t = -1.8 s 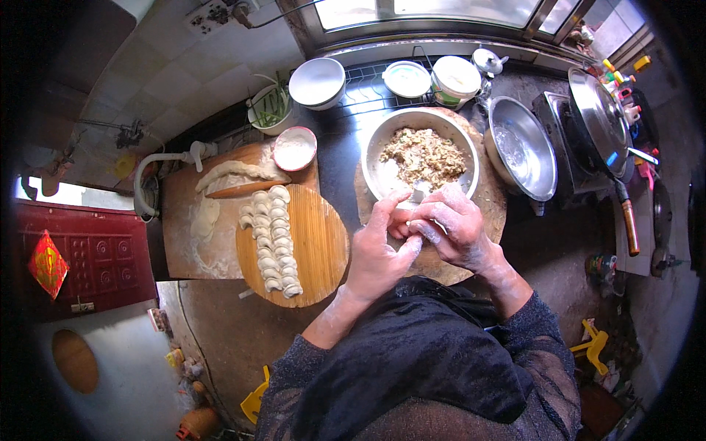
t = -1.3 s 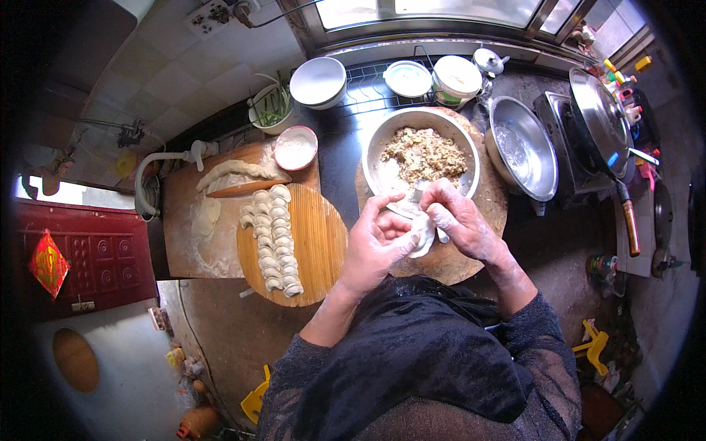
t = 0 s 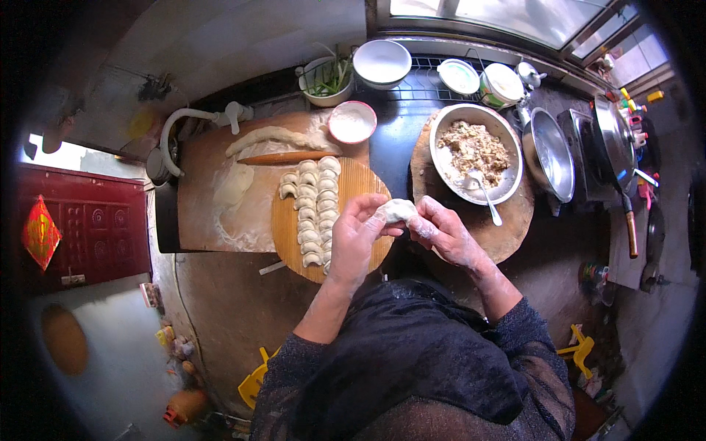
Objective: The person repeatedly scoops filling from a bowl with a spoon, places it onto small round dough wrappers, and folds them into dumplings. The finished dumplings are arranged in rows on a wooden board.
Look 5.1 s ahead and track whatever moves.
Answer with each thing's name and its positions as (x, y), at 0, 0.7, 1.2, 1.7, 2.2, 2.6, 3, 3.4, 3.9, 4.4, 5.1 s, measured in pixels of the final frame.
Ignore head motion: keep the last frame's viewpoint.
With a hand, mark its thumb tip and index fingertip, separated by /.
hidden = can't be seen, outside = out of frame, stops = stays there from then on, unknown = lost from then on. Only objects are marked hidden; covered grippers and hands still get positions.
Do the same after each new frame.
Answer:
white dumpling: (397, 211) (302, 217) (289, 203) stops
metal spoon: (485, 196) (485, 196) (485, 196) (484, 186) (482, 185) (490, 186) (489, 183) (496, 167) (490, 189) (491, 188) (501, 174)
dough wrapper / dumpling: hidden hidden hidden (236, 189) (236, 191) (221, 192) (360, 187) (426, 202) (433, 201) (423, 186) (444, 164)
left hand: (380, 212)/(384, 200) (313, 221)/(308, 207) (293, 201)/(289, 191) (237, 193)/(230, 190) (239, 194)/(231, 190) (224, 192)/(221, 187) (345, 178)/(354, 171) (422, 187)/(432, 187) (428, 187)/(437, 184) (413, 171)/(421, 165) (448, 168)/(441, 151)
right hand: (413, 222)/(412, 224) (376, 245)/(385, 243) (492, 224)/(504, 223) (504, 188)/(503, 182) (503, 189)/(498, 184) (502, 193)/(497, 183) (492, 190)/(493, 186) (501, 185)/(500, 176) (493, 205)/(487, 194) (517, 187)/(504, 187) (515, 199)/(507, 190)

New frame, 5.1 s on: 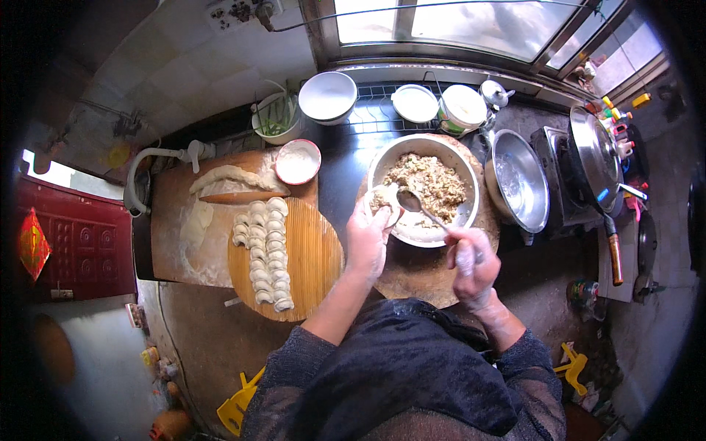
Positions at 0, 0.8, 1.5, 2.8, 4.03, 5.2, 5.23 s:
metal spoon: (432, 218) (424, 229) (433, 218) (446, 208) stops
dough wrapper / dumpling: (384, 204) (359, 223) (384, 221) (410, 236) (413, 247) (410, 253) (410, 253)
left hand: (388, 209)/(383, 189) (343, 211)/(358, 207) (372, 208)/(384, 201) (400, 223)/(414, 215) (412, 254)/(406, 240) (421, 266)/(408, 234) (422, 266)/(408, 233)
right hand: (458, 243)/(450, 232) (432, 238)/(426, 229) (466, 238)/(458, 228) (424, 255)/(425, 247) (426, 249)/(426, 244) (433, 253)/(431, 242) (432, 253)/(430, 243)

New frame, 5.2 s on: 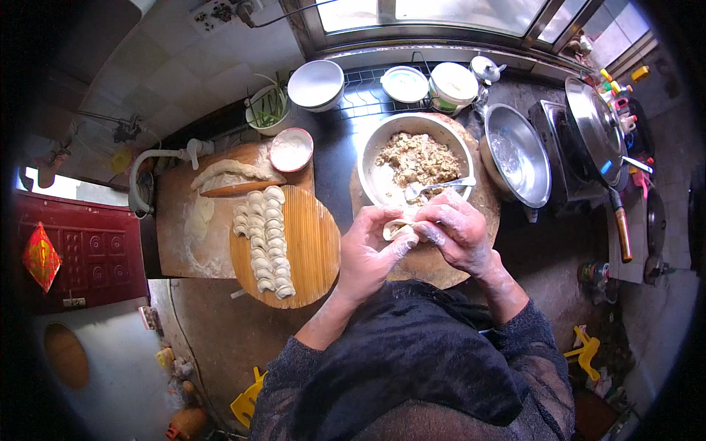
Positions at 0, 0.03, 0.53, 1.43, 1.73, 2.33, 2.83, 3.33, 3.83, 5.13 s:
dough wrapper / dumpling: (399, 229) (399, 229) (401, 229) (407, 214) (405, 239) (352, 257) (306, 255) (279, 262) (256, 238) (255, 240)
left hand: (412, 242)/(397, 210) (413, 242)/(397, 209) (415, 242)/(397, 201) (411, 246)/(401, 203) (403, 245)/(388, 206) (343, 252)/(348, 236) (279, 253)/(286, 248) (280, 266)/(274, 247) (255, 242)/(249, 229) (202, 229)/(195, 224)
right hand: (424, 228)/(420, 217) (423, 229)/(419, 218) (421, 233)/(418, 218) (409, 234)/(410, 227) (421, 224)/(420, 227) (359, 249)/(364, 250) (319, 261)/(326, 266) (285, 276)/(290, 271) (330, 271)/(337, 267) (370, 272)/(378, 271)

